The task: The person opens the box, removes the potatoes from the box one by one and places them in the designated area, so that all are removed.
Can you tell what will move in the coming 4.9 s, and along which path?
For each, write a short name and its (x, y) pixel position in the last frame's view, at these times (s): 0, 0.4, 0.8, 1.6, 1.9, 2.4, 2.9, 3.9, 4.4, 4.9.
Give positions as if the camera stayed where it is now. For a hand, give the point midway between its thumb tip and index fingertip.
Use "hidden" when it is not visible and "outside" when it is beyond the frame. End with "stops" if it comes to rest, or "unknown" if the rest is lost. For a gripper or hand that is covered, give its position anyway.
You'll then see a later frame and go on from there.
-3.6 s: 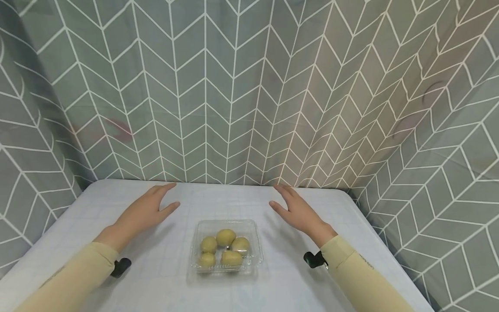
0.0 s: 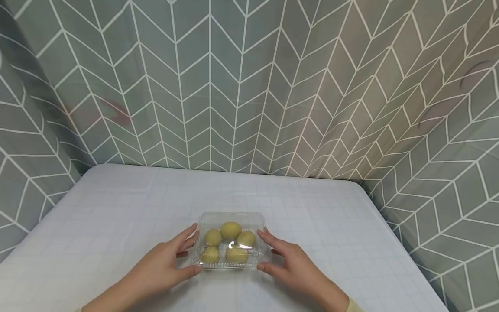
clear plastic clamshell box: (230, 242) (230, 241) (230, 241) (230, 240) (231, 239) (232, 231) stops
left hand: (198, 248) (198, 250) (197, 246) (197, 242) (199, 227) (200, 203) (200, 205) (198, 243) stops
right hand: (256, 251) (256, 251) (255, 252) (261, 243) (264, 226) (262, 199) (259, 204) (259, 207) (262, 208) (252, 216)

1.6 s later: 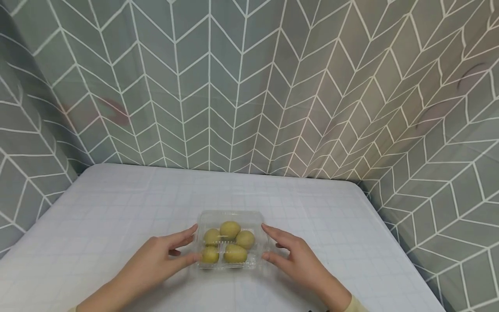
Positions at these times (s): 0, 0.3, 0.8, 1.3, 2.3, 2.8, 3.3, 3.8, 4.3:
clear plastic clamshell box: (229, 240) (230, 239) (231, 231) stops
left hand: (196, 243) (198, 228) (199, 203) (199, 205) (197, 243) stops
right hand: (260, 243) (263, 226) (261, 199) (258, 204) (258, 208) (261, 208) (252, 217) (240, 222) (229, 228)

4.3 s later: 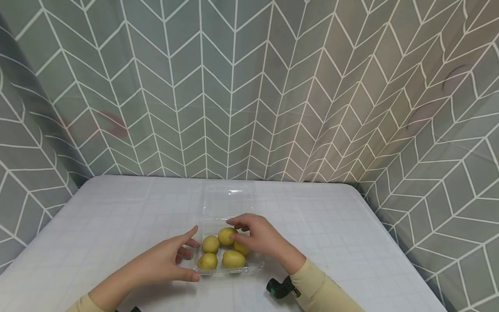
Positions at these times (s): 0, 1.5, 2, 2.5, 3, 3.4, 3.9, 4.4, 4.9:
small yellow potato: (227, 237) (230, 231) (239, 222) (247, 219) (261, 216) (273, 216) (282, 213) (291, 211) (296, 214)
right hand: (226, 233) (222, 233) (230, 224) (240, 221) (256, 217) (267, 217) (276, 214) (286, 212) (292, 214)

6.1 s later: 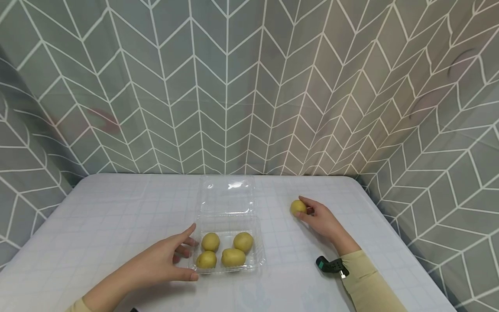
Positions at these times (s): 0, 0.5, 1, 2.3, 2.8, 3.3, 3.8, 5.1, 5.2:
small yellow potato: (243, 242) (243, 242) (243, 242) (243, 242) (243, 242) (243, 242) (243, 242) (237, 233) (237, 232)
right hand: (297, 206) (299, 206) (300, 205) (273, 209) (255, 222) (241, 231) (239, 238) (228, 240) (227, 239)

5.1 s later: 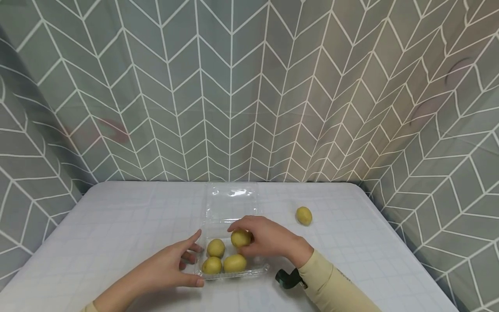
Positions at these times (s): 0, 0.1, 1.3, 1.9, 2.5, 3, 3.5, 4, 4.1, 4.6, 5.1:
small yellow potato: (241, 238) (241, 237) (263, 221) (283, 218) (309, 209) (322, 208) (331, 211) stops
right hand: (232, 245) (231, 244) (255, 226) (276, 220) (304, 212) (319, 208) (328, 210) stops

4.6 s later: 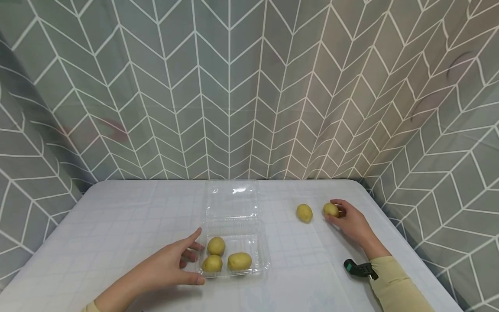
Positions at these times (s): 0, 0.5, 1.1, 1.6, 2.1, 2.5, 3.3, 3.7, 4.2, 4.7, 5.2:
right hand: (330, 211) (330, 210) (335, 207) (322, 202) (294, 211) (276, 218) (245, 240) (238, 253) (235, 265) (228, 267) (228, 266)

